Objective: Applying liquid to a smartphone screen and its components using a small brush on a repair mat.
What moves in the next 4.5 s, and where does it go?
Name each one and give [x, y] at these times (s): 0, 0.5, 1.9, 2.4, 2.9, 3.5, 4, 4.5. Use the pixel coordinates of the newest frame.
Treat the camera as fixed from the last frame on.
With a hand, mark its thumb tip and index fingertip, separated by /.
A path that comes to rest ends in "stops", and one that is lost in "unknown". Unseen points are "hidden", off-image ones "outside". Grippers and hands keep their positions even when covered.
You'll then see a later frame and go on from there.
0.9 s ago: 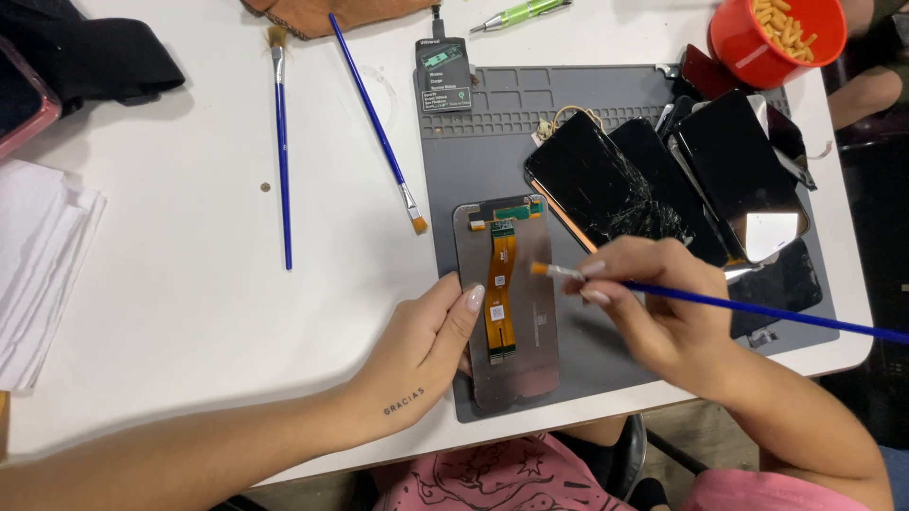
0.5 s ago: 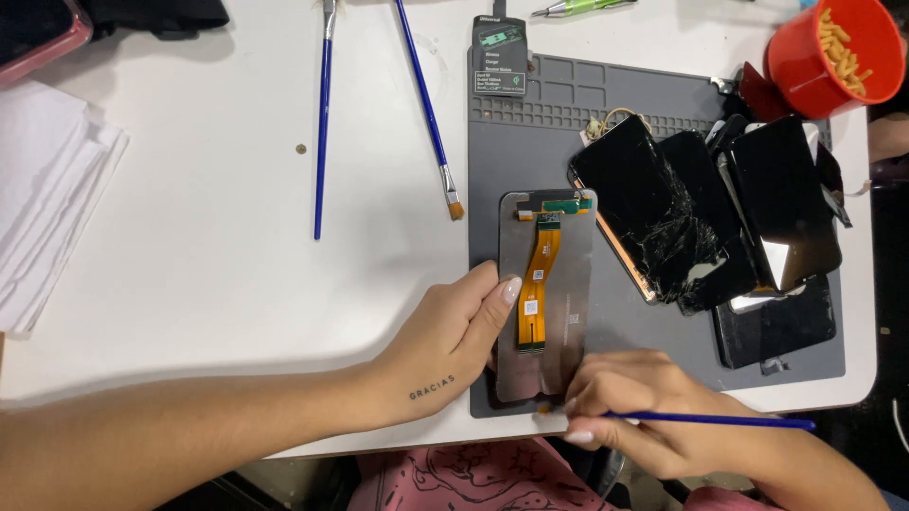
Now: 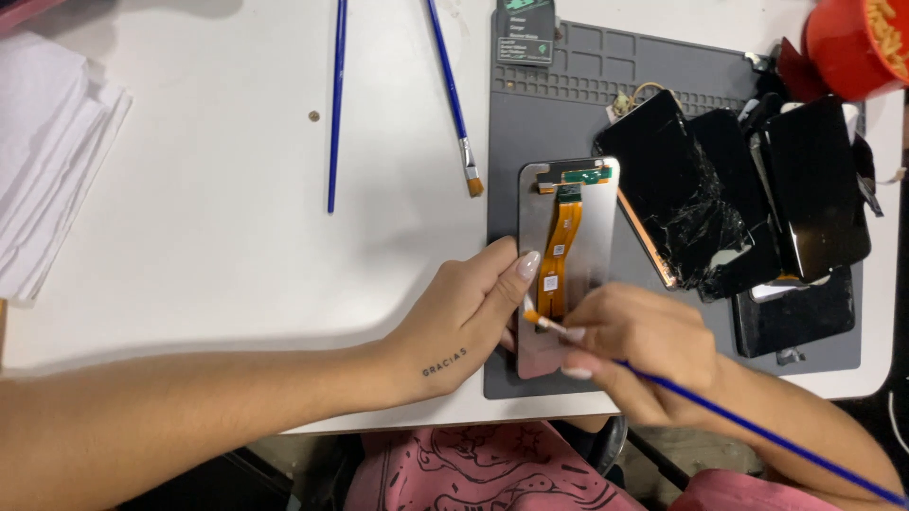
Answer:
smartphone screen with orange flex cable: [565, 267] [572, 274] [584, 280] [313, 468] [228, 283] [269, 272] stops
small blue paintbrush: [710, 407] [678, 451] [821, 372] [728, 347] [724, 352] outside [840, 269] [732, 259]
left hand: [530, 264]/[508, 302] [536, 270]/[505, 307] [553, 287]/[501, 305] [188, 458]/[278, 423] [154, 299]/[211, 298] [305, 314]/[221, 210] [338, 299]/[269, 172] [636, 222]/[623, 131]
right hand: [569, 363]/[584, 349] [550, 419]/[561, 397] [738, 392]/[723, 420] [705, 358]/[710, 396] [701, 358]/[711, 391] [895, 287]/[802, 322] [794, 230]/[820, 234] [660, 266]/[758, 230]

